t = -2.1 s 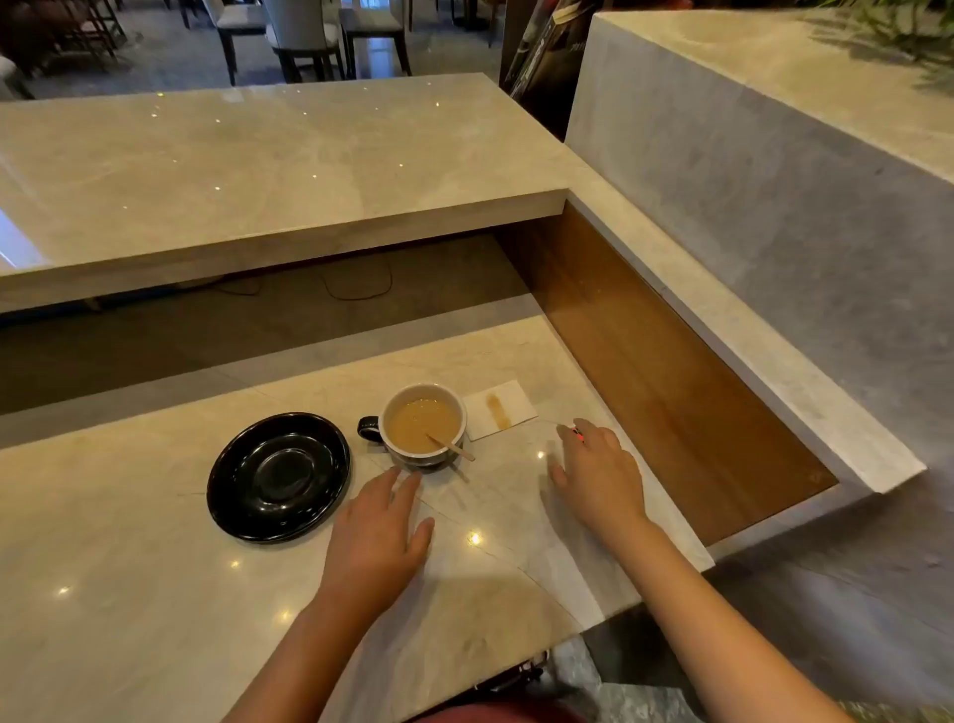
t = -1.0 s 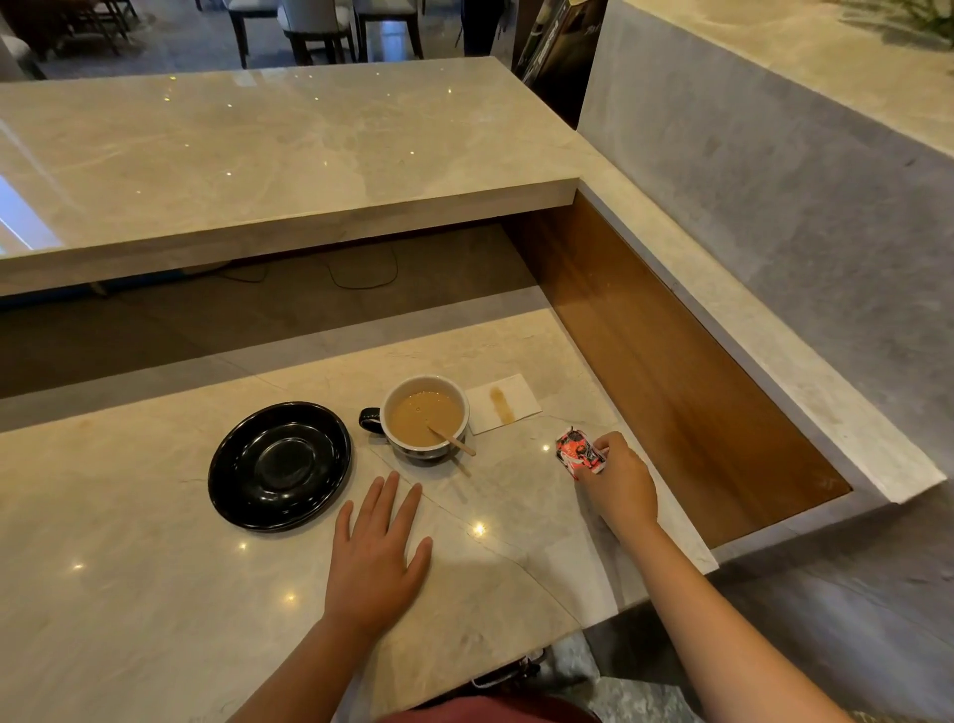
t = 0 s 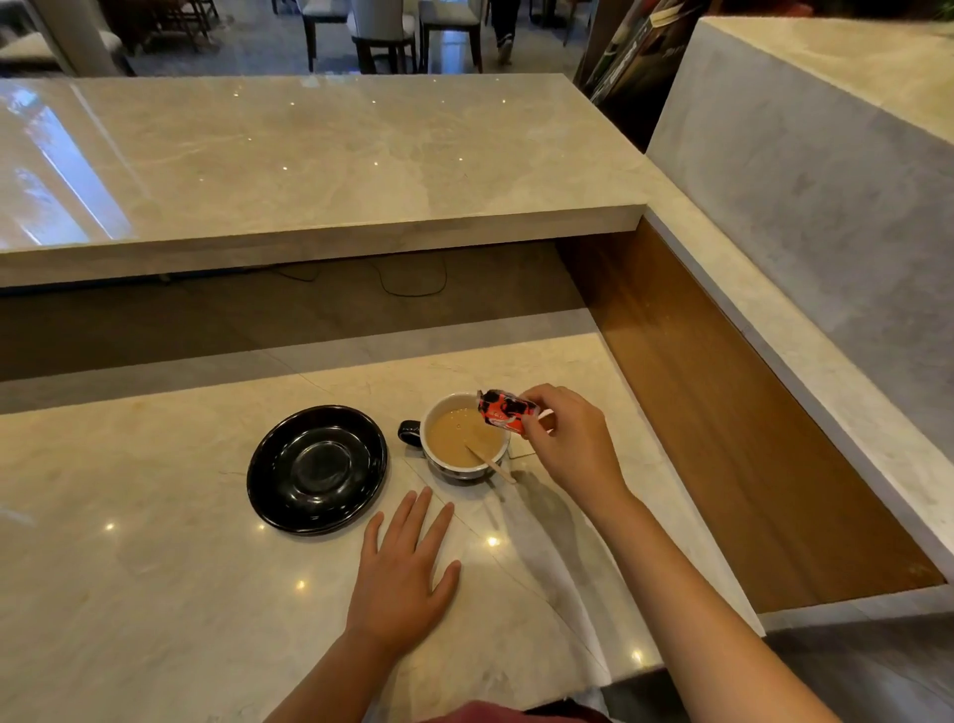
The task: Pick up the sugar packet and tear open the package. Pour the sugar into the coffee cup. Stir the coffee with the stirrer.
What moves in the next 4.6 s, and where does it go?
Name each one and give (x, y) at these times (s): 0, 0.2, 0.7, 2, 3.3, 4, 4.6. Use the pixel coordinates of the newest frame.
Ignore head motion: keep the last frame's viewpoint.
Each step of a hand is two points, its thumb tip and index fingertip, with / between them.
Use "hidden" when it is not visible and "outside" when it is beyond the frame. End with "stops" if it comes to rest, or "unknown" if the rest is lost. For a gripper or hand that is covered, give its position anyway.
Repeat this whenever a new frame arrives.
red and black sugar packet: (510, 411) (501, 408) (532, 405) (626, 478) stops
wooden stirrer: (490, 464) (490, 464) (490, 464) (490, 464) (475, 451) (503, 453) (510, 427)
right hand: (524, 414)/(516, 402) (514, 408)/(510, 394) (528, 430)/(533, 419) (621, 505)/(627, 471) (484, 452)/(479, 435) (523, 450)/(517, 446) (535, 438)/(532, 429)

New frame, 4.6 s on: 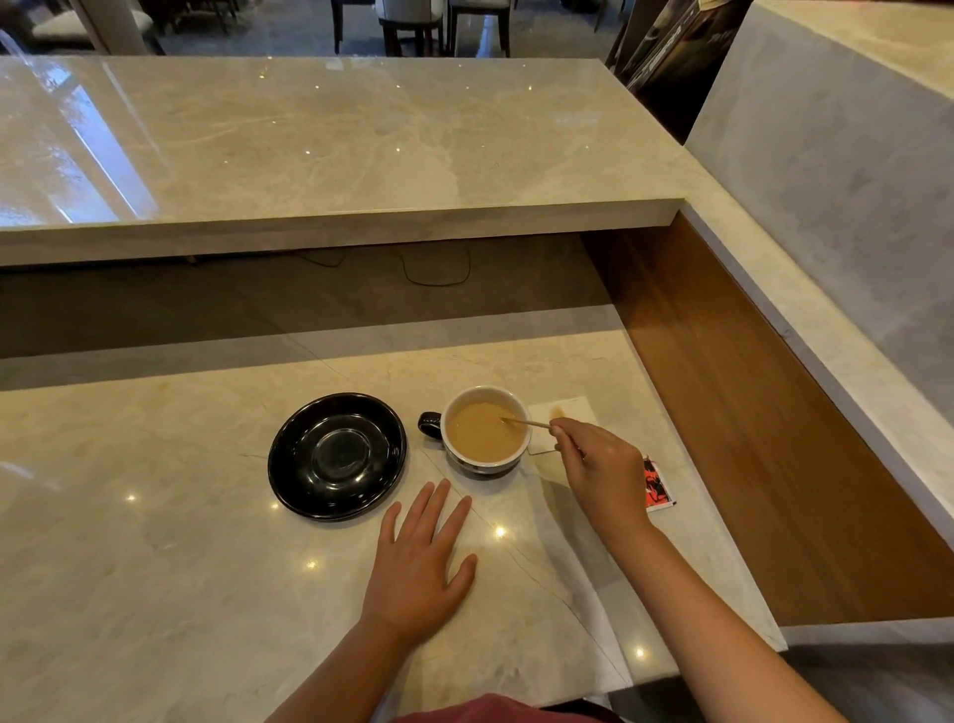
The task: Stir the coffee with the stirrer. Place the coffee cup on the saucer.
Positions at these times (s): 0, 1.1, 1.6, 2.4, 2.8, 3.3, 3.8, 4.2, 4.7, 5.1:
wooden stirrer: (532, 423) (529, 430) (502, 448) (529, 444) (497, 440) (532, 436) (536, 451) (565, 436) (586, 428) (574, 443)
right hand: (558, 436)/(555, 427) (556, 445)/(551, 447) (527, 447)/(519, 441) (550, 441)/(549, 447) (517, 450)/(510, 440) (563, 446)/(562, 453) (566, 440)/(554, 453) (626, 429)/(610, 435) (616, 453)/(613, 440) (603, 490)/(596, 465)

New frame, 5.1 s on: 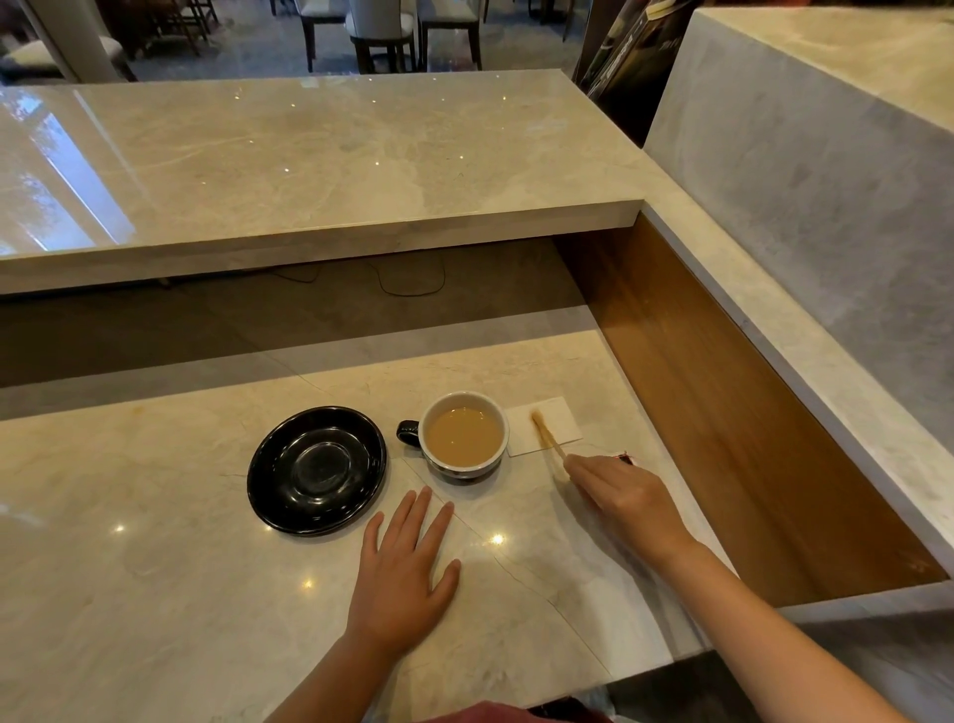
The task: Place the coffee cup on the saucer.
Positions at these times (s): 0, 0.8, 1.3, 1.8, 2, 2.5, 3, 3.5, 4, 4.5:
black and white coffee cup: (464, 435) (464, 435) (464, 435) (457, 438) (453, 437) (365, 423) (312, 441) (307, 446) (304, 453) (305, 455)
right hand: (582, 487)/(573, 463) (566, 502)/(562, 495) (446, 479)/(449, 392) (446, 482)/(433, 398) (440, 482)/(429, 401) (352, 471)/(331, 385) (306, 486)/(280, 408) (303, 490)/(285, 398) (303, 496)/(291, 412) (297, 503)/(292, 411)

